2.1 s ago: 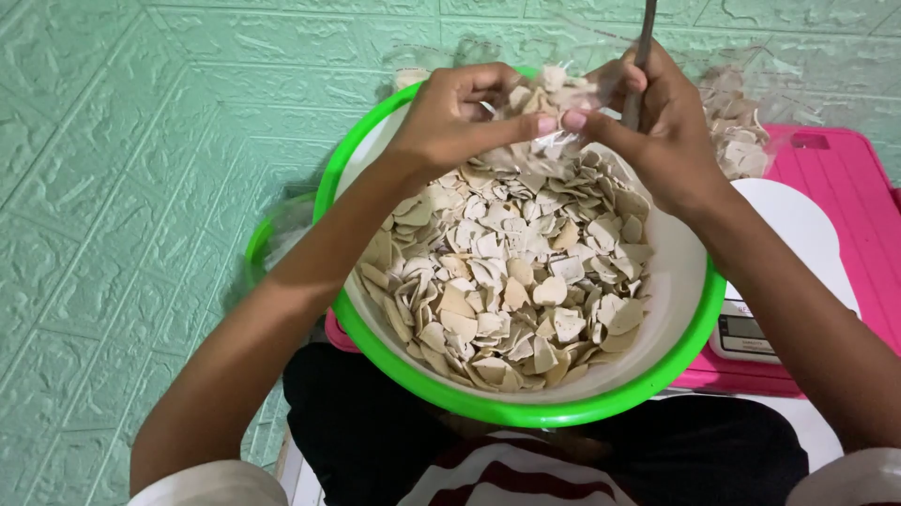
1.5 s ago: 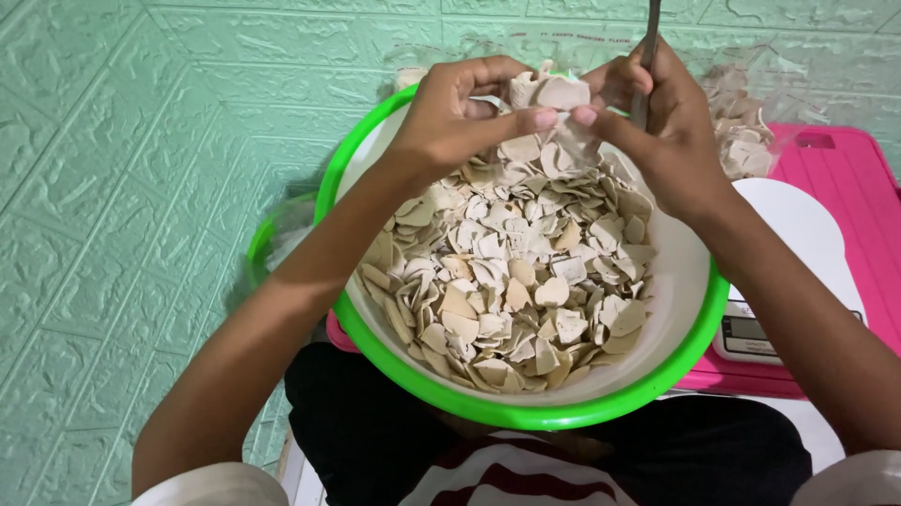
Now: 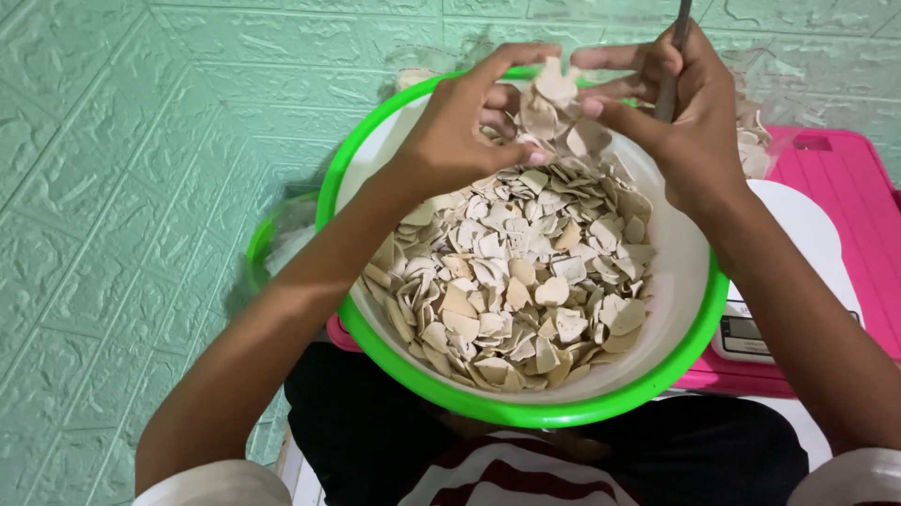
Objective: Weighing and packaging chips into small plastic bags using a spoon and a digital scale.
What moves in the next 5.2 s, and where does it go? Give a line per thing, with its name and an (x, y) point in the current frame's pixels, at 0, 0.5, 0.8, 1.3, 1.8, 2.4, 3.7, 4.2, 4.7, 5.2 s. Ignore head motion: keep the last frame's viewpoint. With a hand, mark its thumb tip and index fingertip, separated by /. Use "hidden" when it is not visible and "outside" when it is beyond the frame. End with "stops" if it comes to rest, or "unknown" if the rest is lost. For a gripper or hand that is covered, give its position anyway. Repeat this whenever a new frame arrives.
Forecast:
metal spoon: (681, 28) (656, 28) (557, 232) (533, 255) (625, 152) (681, 39) (536, 282) (543, 259) (543, 279) (643, 116)
small clear plastic bag: (559, 107) (527, 71) (510, 61) (519, 84) (524, 109) (516, 100) (520, 107) (522, 111) (523, 113) (526, 133)
left hand: (540, 162)/(546, 63) (522, 93)/(516, 33) (506, 81)/(507, 16) (533, 108)/(524, 50) (523, 160)/(531, 88) (524, 139)/(525, 66) (520, 153)/(520, 85) (518, 157)/(522, 91) (519, 161)/(522, 95) (521, 181)/(533, 114)
right hand: (593, 113)/(664, 78) (690, 72)/(665, 104) (605, 221)/(604, 221) (576, 235)/(564, 241) (696, 130)/(658, 149) (747, 43)/(758, 59) (562, 265)/(573, 271) (565, 254)/(578, 247) (570, 261)/(584, 265) (713, 104)/(696, 112)

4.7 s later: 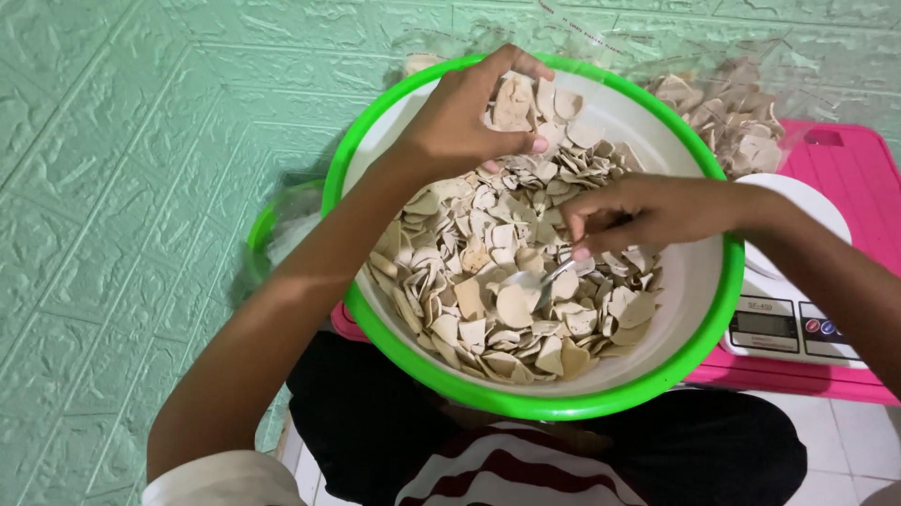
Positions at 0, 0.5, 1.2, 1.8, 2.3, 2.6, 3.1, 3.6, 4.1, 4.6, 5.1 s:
metal spoon: (556, 274) (663, 107) (719, 42) (708, 46) outside outside outside outside (856, 235) (630, 249) (607, 235)
small clear plastic bag: (542, 101) (543, 123) (564, 100) (591, 126) (866, 183) (845, 216) (848, 227) stops
left hand: (537, 151)/(542, 82) (538, 172)/(552, 102) (560, 158)/(560, 52) (569, 184)/(590, 71) (566, 171)/(599, 93) (562, 160)/(588, 114) (543, 153)/(568, 122) (535, 148)/(557, 122) (541, 144)/(559, 126) (533, 148)/(556, 142) (540, 148)/(558, 149)
right hand: (585, 255)/(599, 260) (738, 96)/(719, 103) (779, 13)/(692, 109) (623, 127)/(673, 136) outside (872, 220)/outside outside outside outside/(893, 241) (682, 237)/(660, 226) (644, 228)/(623, 228)

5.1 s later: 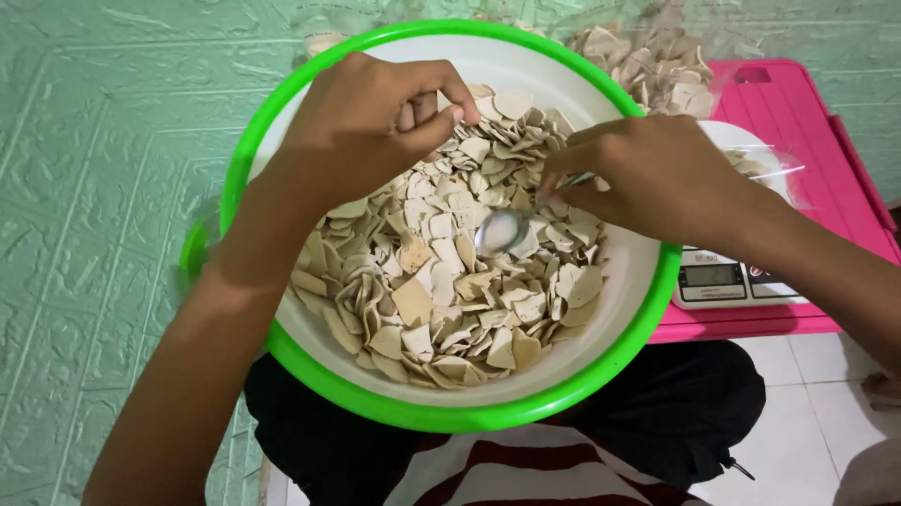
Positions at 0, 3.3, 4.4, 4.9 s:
metal spoon: (538, 205) hidden (838, 113) outside
small clear plastic bag: (753, 166) (753, 166) (733, 183) (813, 108)
left hand: (449, 123)/(467, 122) (474, 154)/(492, 150) stops
right hand: (573, 193)/(553, 196) (852, 218)/outside (786, 178)/(820, 172) (843, 110)/outside

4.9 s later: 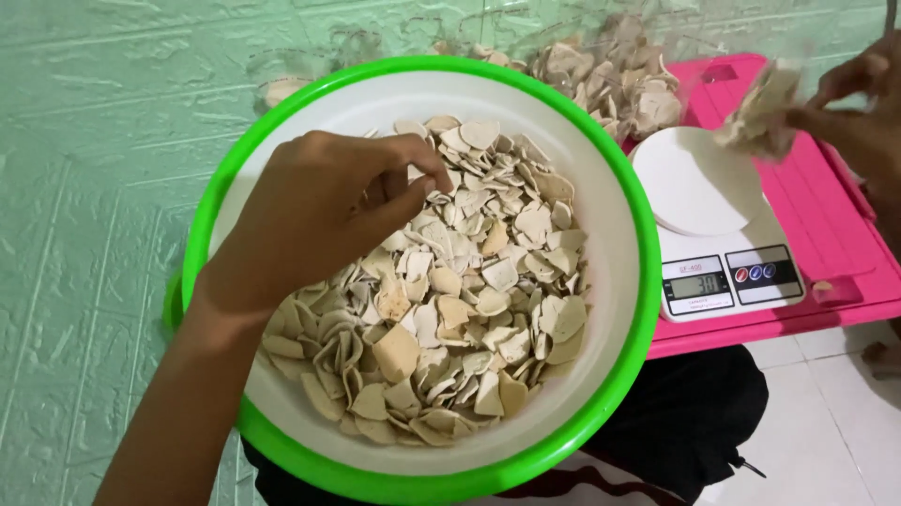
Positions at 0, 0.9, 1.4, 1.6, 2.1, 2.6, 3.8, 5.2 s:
metal spoon: (890, 21) (712, 13) (836, 10) hidden hidden hidden (732, 18) (665, 11)
small clear plastic bag: (760, 110) (695, 54) (682, 61) stops
small clear plastic bag: hidden hidden hidden hidden hidden hidden (527, 66) (504, 21)
left hand: (422, 193)/(442, 187) (419, 192)/(441, 188) (400, 139)/(411, 131) (187, 40)/(191, 24) (214, 246)/(208, 246) (238, 288)/(233, 288) (466, 96)/outside (494, 81)/outside
right hand: (792, 104)/(847, 69) (700, 69)/(730, 41) (754, 58)/(784, 42) (708, 195)/(710, 153) (629, 313)/(655, 286) (644, 292)/(648, 270) (543, 134)/(579, 38) (556, 123)/(520, 61)

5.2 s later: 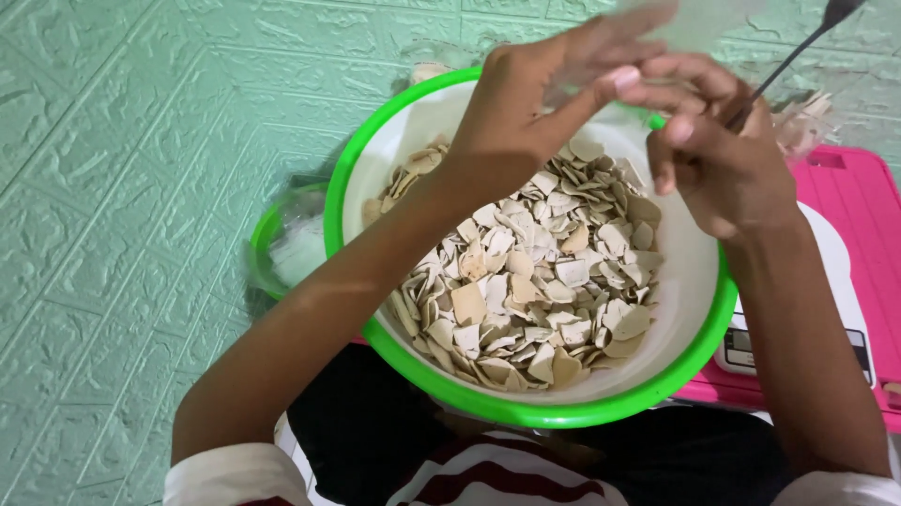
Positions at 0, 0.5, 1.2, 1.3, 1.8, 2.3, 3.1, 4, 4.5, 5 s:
metal spoon: (788, 59) (667, 73) (793, 28) (713, 61) (554, 222) (516, 258) (557, 261) (680, 18) (595, 208) (559, 255)
small clear plastic bag: (655, 42) (612, 80) (556, 37) (535, 25) (524, 37) (531, 55) (536, 71) (503, 64) (490, 49) (492, 52)
left hand: (635, 84)/(655, 11) (635, 191)/outside outside outside outside outside (398, 8)/outside (410, 19)/(473, 7) (393, 18)/(473, 4) (393, 17)/(481, 6)
right hand: (670, 132)/(654, 78) (661, 166)/outside (759, 97)/(747, 75) (745, 143)/(711, 155) (604, 214)/(563, 212) (566, 245)/(520, 248) (607, 251)/(562, 252) (698, 102)/(671, 96) (634, 189)/(618, 196) (571, 252)/(561, 247)

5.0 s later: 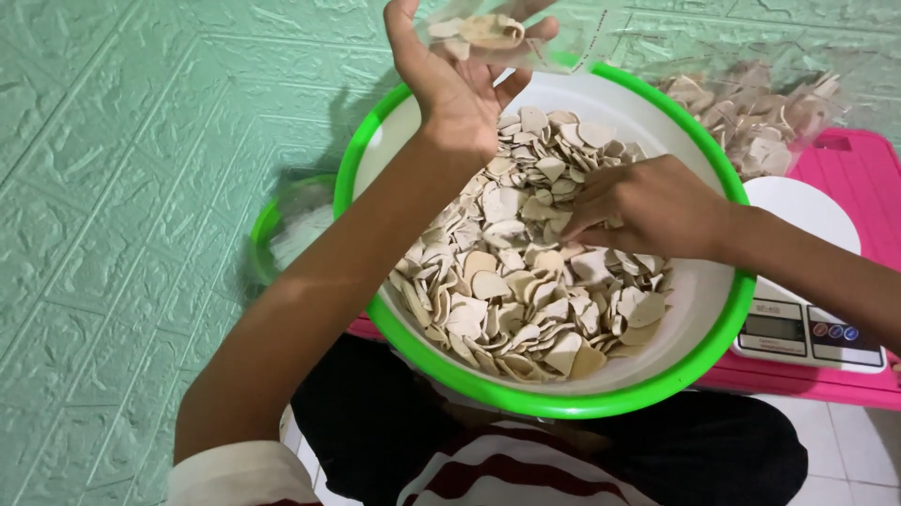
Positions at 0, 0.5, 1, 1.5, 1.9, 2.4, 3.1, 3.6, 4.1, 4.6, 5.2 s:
metal spoon: (570, 245) (578, 259) (641, 207) (642, 105) (716, 21) (707, 31) (697, 43) (712, 33) (728, 25) (566, 168) (567, 199)
small clear plastic bag: (504, 35) (515, 37) (519, 48) (532, 64) (540, 70) (618, 75) (583, 66) (592, 86) (601, 96) (564, 46) (553, 36)
left hand: outside outside outside (464, 2)/(541, 7) (460, 9)/(539, 50) (610, 87)/outside (601, 73)/(583, 7) (616, 123)/(607, 22) (617, 99)/(618, 16) (553, 9)/(552, 9) (579, 74)/(551, 18)
right hand: (583, 242)/(573, 237) (605, 259)/(584, 252) (686, 205)/(658, 192) (694, 100)/(662, 98) (674, 110)/(687, 57) (685, 2)/outside (631, 71)/(690, 52) (626, 87)/(683, 45) (772, 37)/(716, 46) (606, 155)/(572, 153) (609, 188)/(574, 192)

